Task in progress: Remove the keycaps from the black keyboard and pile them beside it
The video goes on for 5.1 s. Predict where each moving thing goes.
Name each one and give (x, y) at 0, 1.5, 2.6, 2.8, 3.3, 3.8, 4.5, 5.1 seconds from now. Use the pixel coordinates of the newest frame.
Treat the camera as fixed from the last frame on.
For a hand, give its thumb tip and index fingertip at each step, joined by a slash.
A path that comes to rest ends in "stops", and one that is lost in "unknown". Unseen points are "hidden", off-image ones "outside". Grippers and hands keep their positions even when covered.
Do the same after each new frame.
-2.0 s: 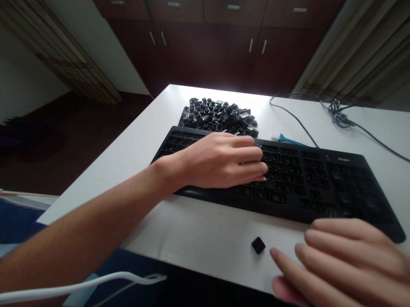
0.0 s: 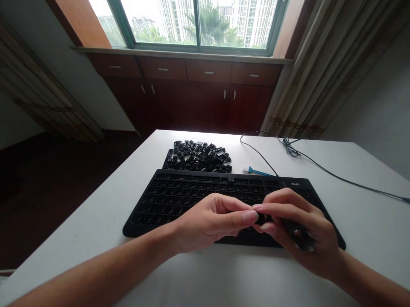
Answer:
black square keycap: (261, 218) (232, 277) (232, 275) (232, 271) (249, 256) (260, 256) (274, 283) (269, 284)
black tool with metal prongs: (301, 237) outside (267, 303) (269, 299) (300, 279) (313, 275) (320, 294) (316, 294)
left hand: (258, 217)/(265, 222) (225, 175)/(218, 182) (220, 184)/(206, 189) (227, 186)/(214, 194) (234, 294)/(249, 268) (255, 269)/(267, 250) (263, 287)/(278, 278) outside/(275, 278)
right hand: (266, 225)/(258, 210) outside/(251, 298) (245, 283)/(237, 265) (244, 277)/(237, 262) (254, 263)/(252, 243) (267, 263)/(259, 239) (268, 294)/(267, 261) (276, 298)/(271, 266)

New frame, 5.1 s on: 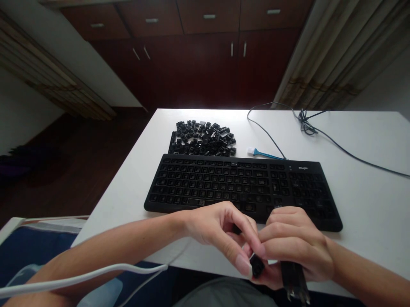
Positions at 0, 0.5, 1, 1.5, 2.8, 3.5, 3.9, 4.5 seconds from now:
black square keycap: (256, 265) (259, 264) (259, 266) (263, 263) (282, 172) (270, 190) (268, 200) (268, 205)
black tool with metal prongs: (294, 281) (294, 281) (294, 282) (297, 281) (316, 185) (295, 199) (293, 216) (295, 222)
left hand: (241, 285)/(263, 259) (243, 275)/(262, 253) (245, 275)/(265, 255) (246, 278)/(267, 255) (257, 243)/(271, 240) (251, 227)/(262, 219) (238, 210)/(256, 191) (239, 189)/(246, 171)
right hand: (260, 276)/(258, 255) (257, 274)/(259, 255) (258, 273)/(258, 253) (264, 273)/(261, 254) (284, 181)/(286, 171) (276, 197)/(272, 189) (277, 207)/(270, 201) (282, 210)/(268, 206)

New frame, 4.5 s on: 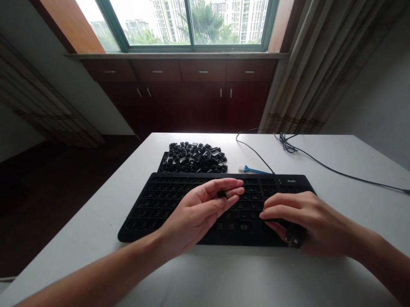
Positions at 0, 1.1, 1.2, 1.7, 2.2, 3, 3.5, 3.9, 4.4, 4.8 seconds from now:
black square keycap: (265, 221) (268, 226) (268, 226) (267, 230) (264, 234) hidden hidden hidden hidden hidden
black tool with metal prongs: (294, 236) (303, 244) (303, 244) (301, 245) (357, 199) (307, 216) (313, 234) (267, 229) (269, 224) (269, 226)
black square keycap: (222, 194) hidden hidden hidden hidden (222, 190) (233, 195) (240, 204) stops
left hand: (231, 199)/(237, 181) (249, 247)/(261, 236) (249, 247)/(261, 236) (247, 241)/(260, 234) (228, 190)/(239, 192) (231, 192)/(231, 188) (240, 203)/(242, 189) (242, 207)/(246, 208) (235, 199)/(238, 218) (237, 199)/(241, 214)
right hand: (279, 225)/(264, 221) (277, 235)/(282, 238) (278, 235)/(285, 237) (275, 243)/(276, 235) (300, 186)/(343, 239) (270, 202)/(300, 242) (267, 212)/(278, 226) (247, 217)/(237, 200) (248, 214)/(239, 197) (247, 214)/(238, 197)

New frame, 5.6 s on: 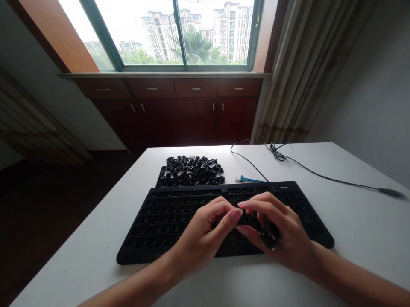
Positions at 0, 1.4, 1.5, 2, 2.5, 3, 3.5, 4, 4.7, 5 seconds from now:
black tool with metal prongs: (270, 236) (348, 261) stops
black square keycap: (243, 217) (311, 230) stops
left hand: (240, 212)/(239, 227) (248, 258)/(258, 260) (248, 257)/(259, 259) (248, 256)/(259, 258) (248, 255)/(260, 259) (248, 255)/(259, 259) (249, 255)/(261, 258) (249, 255)/(261, 259) (249, 252)/(263, 255) (248, 249)/(262, 248)
right hand: (245, 230)/(241, 209) (320, 243)/(318, 235) (320, 242)/(318, 234) (320, 239)/(320, 225) (321, 242)/(317, 233) (321, 241)/(317, 233) (321, 241)/(317, 227) (321, 240)/(315, 227) (323, 239)/(318, 225) (322, 240)/(314, 228)

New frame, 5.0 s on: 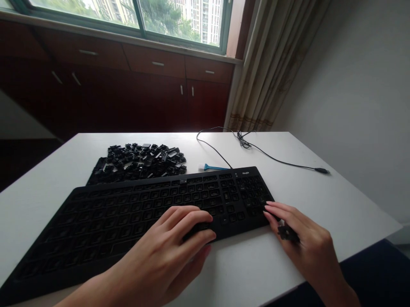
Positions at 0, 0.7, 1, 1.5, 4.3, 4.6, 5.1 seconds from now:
black tool with metal prongs: (288, 232) (289, 231) (288, 231) (318, 239) hidden (239, 194) (239, 195)
left hand: (202, 243)/(217, 239) (202, 245)/(217, 239) (202, 245)/(217, 239) (202, 245)/(217, 239) (124, 163)/(128, 155) (108, 168)/(100, 172) (111, 174)/(111, 176)
right hand: (272, 219)/(267, 209) (274, 219)/(268, 209) (273, 220)/(268, 210) (293, 214)/(292, 217) unknown

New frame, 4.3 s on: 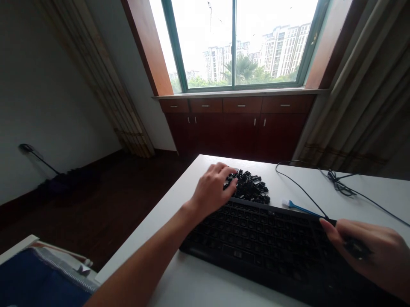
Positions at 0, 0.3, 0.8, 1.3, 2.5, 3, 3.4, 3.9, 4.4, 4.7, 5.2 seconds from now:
black tool with metal prongs: hidden (354, 256) (352, 256) (352, 256) (351, 256) (352, 257) (350, 255) (348, 257) (336, 271) (336, 263) (347, 259)
black square keycap: hidden hidden hidden hidden hidden hidden (223, 187) (254, 191) (294, 236) (296, 236) (297, 227)
left hand: (237, 181)/(237, 176) (220, 181)/(213, 181) (222, 185)/(218, 186) (227, 187)/(221, 187) (225, 186)/(224, 186) (224, 187)/(225, 186) (225, 186)/(225, 185) (256, 190)/(253, 189) (295, 234)/(291, 232) (299, 234)/(295, 233) (289, 224)/(287, 221)

